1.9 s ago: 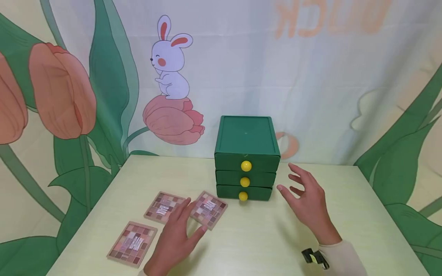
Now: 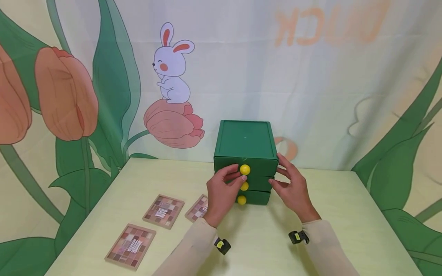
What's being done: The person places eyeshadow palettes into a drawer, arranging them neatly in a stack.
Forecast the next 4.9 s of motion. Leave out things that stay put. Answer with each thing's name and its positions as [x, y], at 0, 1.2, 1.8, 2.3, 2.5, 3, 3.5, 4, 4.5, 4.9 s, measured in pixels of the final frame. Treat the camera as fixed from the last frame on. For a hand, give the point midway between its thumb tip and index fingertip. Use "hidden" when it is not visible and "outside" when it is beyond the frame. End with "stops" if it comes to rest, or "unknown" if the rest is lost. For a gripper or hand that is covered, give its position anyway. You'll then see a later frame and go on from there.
green drawer with yellow knob: [246, 166] [246, 165] [245, 166] [246, 167] [246, 169] [245, 170] [245, 173] [245, 177] [245, 180] [245, 183]
left hand: [242, 168] [245, 166] [246, 166] [245, 169] [245, 171] [245, 175] [244, 179] [244, 189] [244, 194] [244, 202]

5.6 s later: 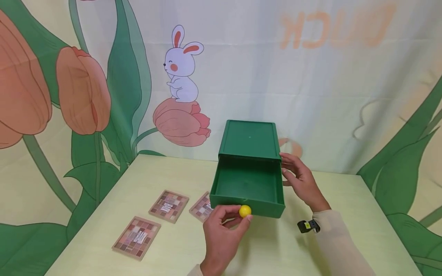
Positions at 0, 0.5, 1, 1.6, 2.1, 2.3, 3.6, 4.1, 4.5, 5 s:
pink eyeshadow palette: [137, 238] [137, 238] [137, 238] [137, 238] [137, 238] [137, 238] [137, 238] [139, 235] [139, 235] [142, 221]
left hand: [246, 206] [245, 207] [245, 208] [245, 211] [243, 213] [229, 212] [148, 229] [150, 234] [148, 232] [149, 218]

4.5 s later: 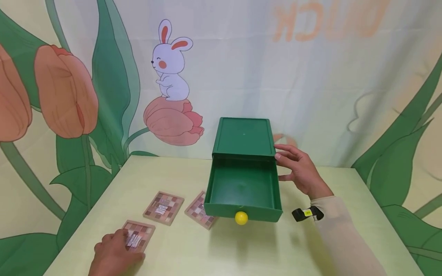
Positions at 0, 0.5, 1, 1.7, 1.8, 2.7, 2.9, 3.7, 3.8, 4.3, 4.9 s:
pink eyeshadow palette: [133, 240] [135, 226] [159, 198] [213, 176] [222, 174] [251, 183] [254, 189] [256, 197] [256, 197] [252, 194] [252, 194]
left hand: [143, 236] [143, 221] [163, 198] [212, 177] [220, 176] [247, 183] [249, 187] [249, 193] [249, 193] [239, 178] [184, 172]

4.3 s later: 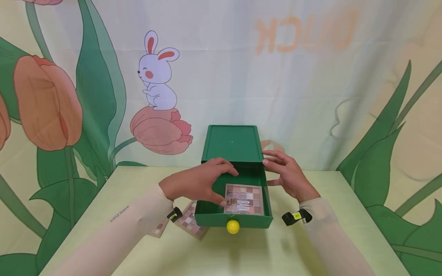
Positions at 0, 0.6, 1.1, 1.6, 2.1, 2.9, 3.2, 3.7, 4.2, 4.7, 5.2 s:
pink eyeshadow palette: [157, 226] [157, 226] [157, 226] [149, 217] [150, 216] [146, 208] [144, 190] [157, 174] [187, 168] [212, 172] [229, 181]
left hand: [230, 185] [174, 181] [156, 203] [161, 211] [162, 213] [155, 205] [153, 187] [165, 170] [192, 166] [215, 172] [228, 181]

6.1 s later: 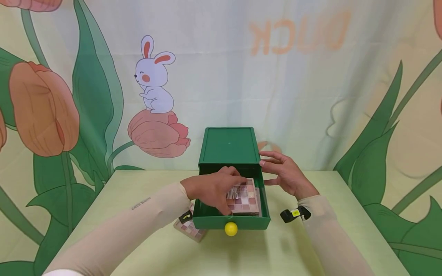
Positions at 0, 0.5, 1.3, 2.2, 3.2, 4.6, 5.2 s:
left hand: [239, 192] [241, 196] [240, 196] [223, 177] [176, 182] [202, 214] [203, 217]

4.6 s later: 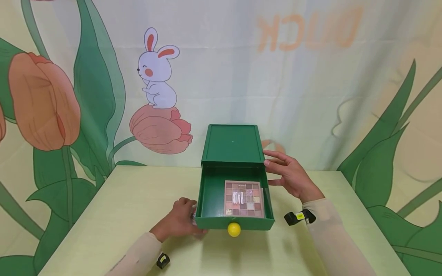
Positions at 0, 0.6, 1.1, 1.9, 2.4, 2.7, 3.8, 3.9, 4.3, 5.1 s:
pink eyeshadow palette: [194, 220] [195, 220] [194, 218] [167, 198] [165, 185] [170, 180] [220, 179] [225, 181] [236, 188] [248, 196]
left hand: [204, 212] [205, 215] [201, 216] [173, 194] [170, 183] [175, 178] [221, 177] [225, 179] [237, 186] [246, 194]

